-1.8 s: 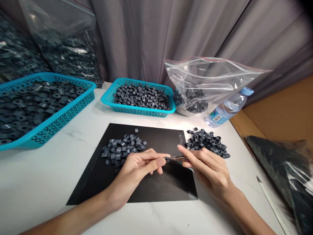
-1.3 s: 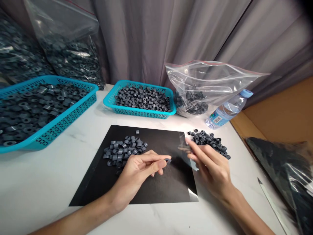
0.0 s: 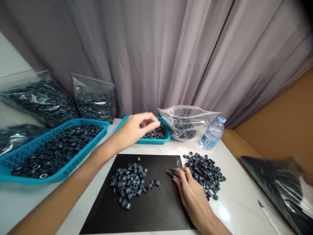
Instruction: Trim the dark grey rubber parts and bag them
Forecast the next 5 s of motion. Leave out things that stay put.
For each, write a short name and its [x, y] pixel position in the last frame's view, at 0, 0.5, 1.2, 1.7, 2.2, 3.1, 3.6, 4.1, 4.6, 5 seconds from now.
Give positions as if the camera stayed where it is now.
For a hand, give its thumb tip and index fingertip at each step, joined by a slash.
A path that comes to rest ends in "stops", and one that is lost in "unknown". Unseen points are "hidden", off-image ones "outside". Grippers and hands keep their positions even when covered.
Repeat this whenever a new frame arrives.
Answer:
pink-handled thread snips: [173, 174] [175, 176] [178, 179] [175, 175] [179, 177] [176, 175] [174, 177] [173, 176] [174, 177] [178, 179]
dark grey rubber ring: [139, 159] [136, 159] hidden hidden [164, 171] [161, 188] [156, 190] [154, 194] [154, 196] [155, 198]
dark grey rubber ring: [157, 183] [157, 183] [157, 183] [164, 191] [173, 183] [167, 183] [163, 186] [161, 189] [163, 190] [164, 191]
dark grey rubber ring: hidden hidden hidden hidden hidden hidden [162, 191] [162, 195] [162, 199] [162, 200]
left hand: [161, 127]/[159, 130] [144, 159]/[139, 162] [164, 175]/[167, 167] [164, 169]/[168, 171] [163, 165]/[171, 169] [167, 182]/[173, 181] [160, 174]/[174, 185] [159, 175]/[172, 188] [161, 180]/[172, 192] [163, 185]/[173, 193]
right hand: [177, 179]/[174, 172] [176, 180]/[174, 175] [166, 203]/[156, 188] [170, 193]/[168, 193] [177, 183]/[176, 186] [175, 191]/[173, 188] [173, 197]/[170, 189] [175, 198]/[169, 186] [175, 191]/[170, 186] [177, 186]/[174, 181]

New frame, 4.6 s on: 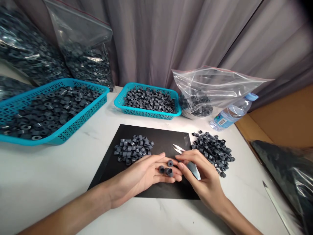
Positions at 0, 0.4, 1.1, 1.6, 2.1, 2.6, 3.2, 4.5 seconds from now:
pink-handled thread snips: [182, 151] [186, 154] [189, 154] [178, 164] [179, 163] [179, 163] [185, 157] [180, 159]
dark grey rubber ring: [169, 172] [169, 173] [160, 167] [161, 167] [162, 169] [162, 170] [162, 167] [164, 170]
left hand: [168, 153]/[180, 166] [171, 158]/[181, 167] [167, 152]/[173, 158] [166, 152]/[168, 156] [168, 156]/[170, 157] [171, 157]/[173, 160] [169, 154]/[175, 155] [173, 156]/[175, 157]
right hand: [182, 165]/[177, 160] [184, 160]/[180, 155] [194, 156]/[188, 156] [186, 169]/[179, 154] [186, 169]/[180, 154] [187, 169]/[181, 154] [191, 162]/[185, 149] [189, 164]/[182, 151]

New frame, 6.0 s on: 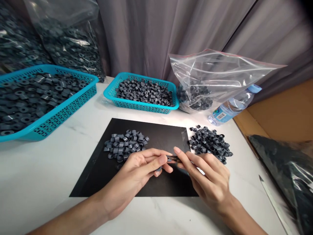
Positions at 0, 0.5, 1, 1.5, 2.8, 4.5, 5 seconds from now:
pink-handled thread snips: [176, 159] [176, 160] [178, 160] [176, 159] [178, 162] [172, 147] [175, 148]
left hand: [168, 157]/[173, 158] [169, 158]/[172, 159] [168, 156]/[171, 157] [167, 157]/[170, 160] [168, 158]/[171, 159] [243, 37]/[243, 55] [151, 166]/[152, 158]
right hand: [184, 164]/[180, 151] [186, 164]/[182, 152] [186, 163]/[181, 150] [184, 164]/[180, 150] [188, 164]/[181, 151] [176, 152]/[170, 140] [177, 153]/[174, 147]

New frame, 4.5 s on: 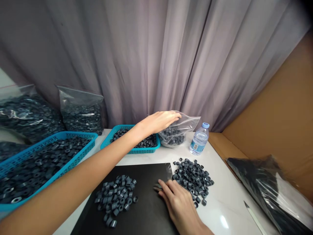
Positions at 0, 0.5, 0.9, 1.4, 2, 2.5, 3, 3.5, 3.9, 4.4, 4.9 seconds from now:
dark grey rubber ring: hidden hidden [137, 203] [142, 196] [142, 201] [141, 202] [142, 203] [142, 200] [142, 197] [140, 197] [151, 135]
left hand: [176, 116]/[185, 119] [141, 212]/[143, 203] [142, 203]/[145, 202] [138, 193]/[146, 190] [138, 197]/[145, 194] [139, 199]/[142, 196] [142, 204]/[144, 197] [142, 197]/[146, 196] [139, 192]/[147, 190] [138, 191]/[147, 194] [149, 135]/[151, 135]
right hand: [162, 193]/[159, 182] [164, 194]/[164, 187] [165, 194]/[165, 187] [166, 194]/[165, 186] [169, 193]/[167, 182] [168, 193]/[166, 183] [168, 193]/[166, 184] [167, 194]/[166, 184] [167, 193]/[164, 184] [167, 194]/[164, 185] [163, 190]/[160, 180]

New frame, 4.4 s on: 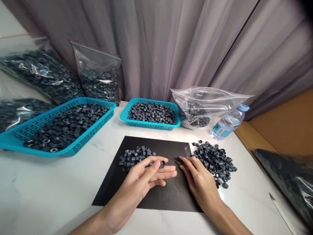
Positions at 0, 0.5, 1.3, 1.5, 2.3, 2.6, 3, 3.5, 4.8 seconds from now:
pink-handled thread snips: [180, 162] [176, 157] [177, 159] [177, 158] [189, 156] [195, 163] [186, 169] [185, 170] [186, 172]
dark grey rubber ring: [162, 164] [181, 101] hidden hidden hidden hidden hidden hidden hidden
dark grey rubber ring: hidden hidden hidden hidden hidden [169, 166] [173, 169] [173, 170] [174, 175]
left hand: [161, 158]/[168, 162] [180, 100]/[179, 103] [174, 118]/[173, 119] [157, 153]/[154, 148] [165, 159]/[166, 160] [172, 169]/[174, 167] [175, 173]/[176, 170] [173, 175]/[178, 169] [172, 179]/[177, 175]
right hand: [184, 166]/[180, 158] [181, 162]/[177, 153] [182, 164]/[177, 155] [181, 163]/[178, 155] [189, 160]/[186, 153] [185, 164]/[184, 161] [178, 171]/[177, 167] [178, 172]/[179, 168] [178, 174]/[181, 170]

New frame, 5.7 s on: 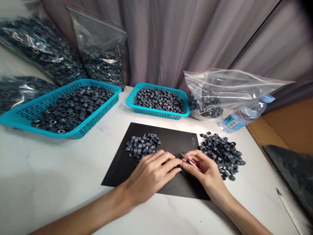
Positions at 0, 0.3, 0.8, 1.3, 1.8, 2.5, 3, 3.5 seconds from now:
pink-handled thread snips: [190, 162] [191, 160] [195, 158] [193, 156] [189, 159] [200, 148] [201, 146] [204, 148]
dark grey rubber ring: [180, 166] [181, 163] [180, 155] [182, 154] [179, 154] [177, 152] [182, 153] [185, 159]
left hand: [178, 170]/[183, 165] [178, 166]/[184, 162] [182, 159]/[181, 155] [179, 154]/[183, 153] [181, 150]/[184, 153] [179, 148]/[181, 149] [185, 159]/[183, 153] [185, 163]/[187, 158]
right hand: [184, 163]/[186, 159] [185, 162]/[186, 159] [190, 160]/[191, 158] [188, 157]/[188, 157] [190, 160]/[187, 161] [195, 156]/[193, 150] [195, 156]/[193, 151] [197, 156]/[195, 153]

